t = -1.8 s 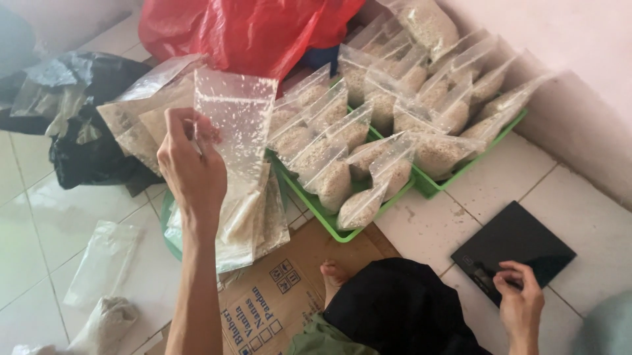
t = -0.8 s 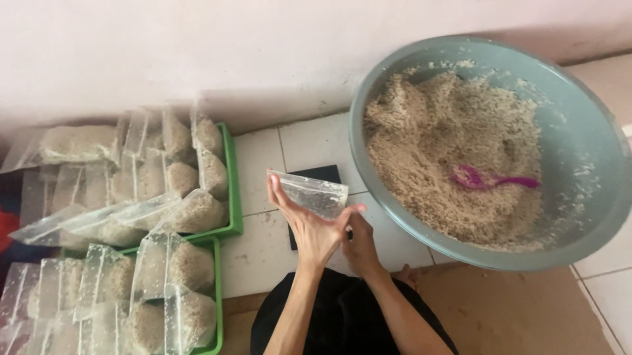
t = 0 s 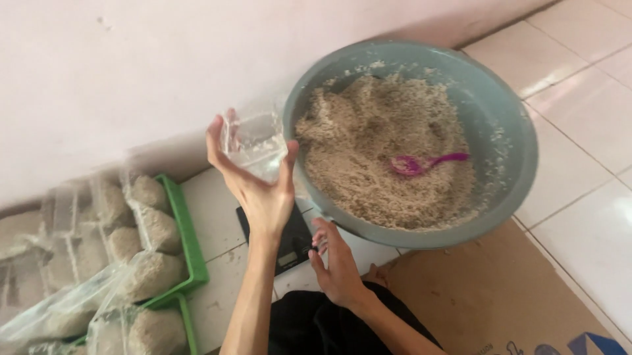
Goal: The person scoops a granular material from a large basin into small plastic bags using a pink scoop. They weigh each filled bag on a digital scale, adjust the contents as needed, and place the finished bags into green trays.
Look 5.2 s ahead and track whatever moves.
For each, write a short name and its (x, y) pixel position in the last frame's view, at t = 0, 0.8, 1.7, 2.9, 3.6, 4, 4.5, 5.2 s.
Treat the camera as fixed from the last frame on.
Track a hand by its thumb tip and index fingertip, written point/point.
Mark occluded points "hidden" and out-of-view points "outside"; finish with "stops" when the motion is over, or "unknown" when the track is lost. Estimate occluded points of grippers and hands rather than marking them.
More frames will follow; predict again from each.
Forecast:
clear plastic zip bag: (255, 143) (362, 132) (367, 133) stops
pink plastic scoop: (420, 165) (420, 165) (420, 165) (410, 167) (427, 131) (429, 147) (436, 88) (444, 80)
left hand: (293, 146)/(215, 122) (385, 149)/(338, 105) (392, 151)/(348, 101) (392, 149)/(349, 102) (390, 151)/(349, 103) (392, 151)/(352, 103) (390, 150)/(357, 107) (385, 148)/(347, 109)
right hand: (309, 247)/(311, 221) (432, 166)/(431, 163) (427, 176)/(427, 169) (430, 169)/(433, 167) (436, 145)/(443, 143) (447, 145)/(456, 158) (464, 76)/(491, 97) (461, 79)/(487, 104)

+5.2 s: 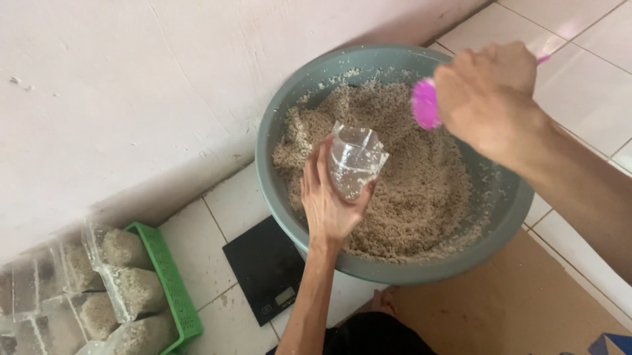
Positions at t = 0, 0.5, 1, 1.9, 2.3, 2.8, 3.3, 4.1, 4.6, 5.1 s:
clear plastic zip bag: (355, 163) (357, 160) (352, 159) (361, 173) (352, 181) (350, 179) (350, 168) (345, 166) (325, 168) (317, 174)
pink plastic scoop: (433, 101) (409, 84) (359, 119) (317, 133) (298, 124) (363, 160) (359, 96) (417, 141) (382, 125) (354, 104)
left hand: (374, 182)/(327, 140) (374, 182)/(328, 135) (367, 184)/(322, 139) (373, 208)/(335, 157) (373, 210)/(327, 164) (373, 203)/(325, 160) (367, 192)/(321, 150) (368, 190)/(315, 150) (354, 182)/(288, 160) (348, 185)/(282, 168)
right hand: (450, 94)/(482, 121) (419, 89)/(431, 96) (363, 125)/(366, 118) (326, 132)/(330, 125) (314, 115)/(318, 116) (380, 160)/(384, 150) (373, 95)/(378, 96) (438, 148)/(444, 138) (396, 133)/(405, 133) (376, 110)/(381, 110)

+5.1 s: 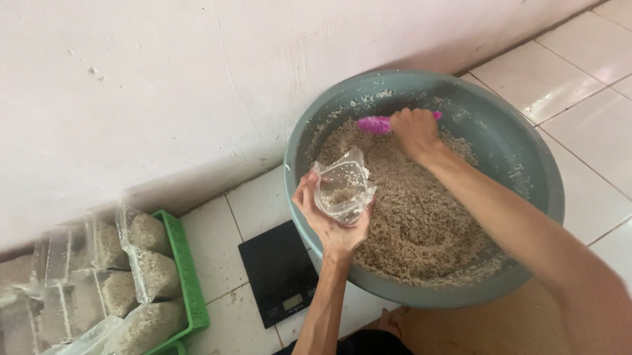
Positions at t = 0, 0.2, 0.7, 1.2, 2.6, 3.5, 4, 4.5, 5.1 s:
clear plastic zip bag: (343, 188) (339, 187) (317, 214) (338, 177) (381, 188) (384, 185) (380, 185) stops
pink plastic scoop: (381, 124) (358, 128) (356, 195) (395, 239) (453, 147) (416, 143) (411, 188) (443, 151) (408, 151)
left hand: (371, 202)/(310, 179) (368, 200)/(308, 178) (359, 220)/(276, 213) (368, 199)/(306, 153) (399, 218)/(358, 155) (391, 212)/(361, 159) (390, 213)/(357, 152) (393, 211)/(360, 162) (392, 210)/(355, 163)
right hand: (402, 132)/(406, 133) (372, 138)/(377, 139) (371, 205)/(357, 202) (429, 232)/(431, 234) (499, 145)/(518, 154) (452, 115)/(468, 137) (422, 187)/(432, 192) (483, 153)/(503, 162) (446, 129)/(447, 138)

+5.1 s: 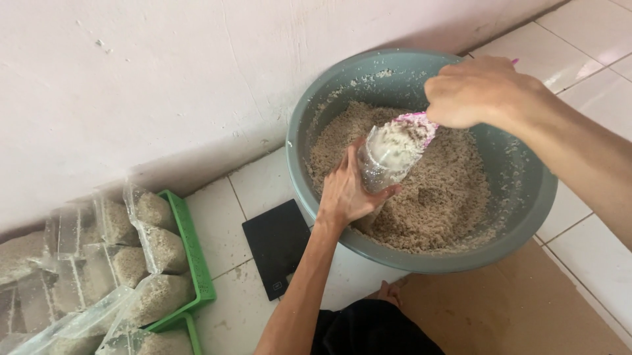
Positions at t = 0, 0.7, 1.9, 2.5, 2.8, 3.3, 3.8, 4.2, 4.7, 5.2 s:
clear plastic zip bag: (386, 163) (389, 161) (379, 165) (384, 161) (383, 161) (383, 161) (382, 164) (382, 163) (376, 161) (373, 154)
pink plastic scoop: (417, 126) (414, 177) (385, 140) (413, 172) (428, 157) (419, 125) (436, 141) (422, 171) (436, 164) (436, 164)
left hand: (400, 186)/(362, 141) (397, 190)/(365, 140) (397, 189)/(359, 145) (395, 189)/(363, 143) (395, 191)/(363, 143) (399, 187)/(359, 142) (396, 194)/(361, 145) (401, 188)/(361, 139) (337, 143)/(344, 124) (347, 144)/(349, 132)
right hand: (454, 104)/(456, 111) (416, 177)/(436, 186) (426, 135)/(448, 157) (425, 167)/(435, 175) (442, 160)/(463, 175) (446, 121)/(474, 138) (456, 137)/(469, 150) (426, 176)/(428, 172) (360, 180)/(376, 143) (366, 189)/(383, 140)

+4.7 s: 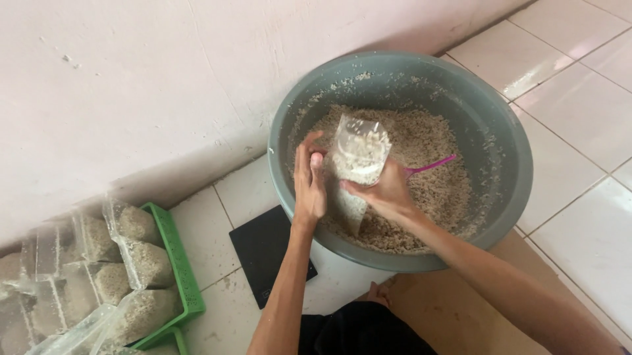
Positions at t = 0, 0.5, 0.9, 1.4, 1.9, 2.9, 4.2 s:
pink plastic scoop: (415, 170) (415, 170) (415, 170) (400, 174) (402, 106) (421, 115) (439, 173)
left hand: (314, 152)/(322, 131) (325, 151)/(328, 139) (323, 151)/(332, 142) (325, 152)/(332, 138) (327, 159)/(335, 144) (328, 159)/(335, 145) (338, 155)/(327, 143)
right hand: (341, 186)/(355, 148) (348, 194)/(363, 144) (398, 177)/(391, 138) (433, 172)/(440, 185) (458, 82)/(473, 108) (467, 112)/(487, 135) (351, 185)/(358, 150)

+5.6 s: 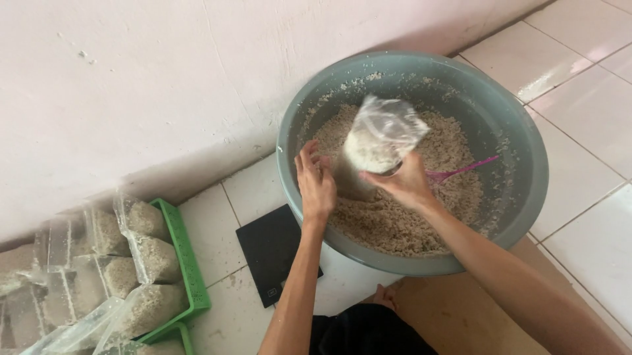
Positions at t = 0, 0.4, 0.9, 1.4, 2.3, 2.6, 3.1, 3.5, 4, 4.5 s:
clear plastic zip bag: (379, 143) (406, 126) (411, 127) (413, 126) (407, 140) (349, 190) (263, 251) (274, 250) (273, 245) (271, 241)
left hand: (323, 157)/(316, 140) (345, 182)/(345, 133) (341, 148)/(330, 138) (368, 160)/(372, 169) (362, 193)/(344, 161) (306, 243)/(268, 194) (269, 280)/(242, 264) (273, 276)/(254, 261) (275, 274)/(250, 259) (270, 273)/(249, 259)
right hand: (366, 175)/(379, 138) (382, 154)/(404, 139) (386, 131)/(426, 111) (392, 139)/(401, 141) (370, 165)/(391, 147) (329, 229)/(345, 203) (265, 275)/(273, 237) (277, 275)/(283, 233) (291, 269)/(291, 227) (293, 266)/(287, 227)

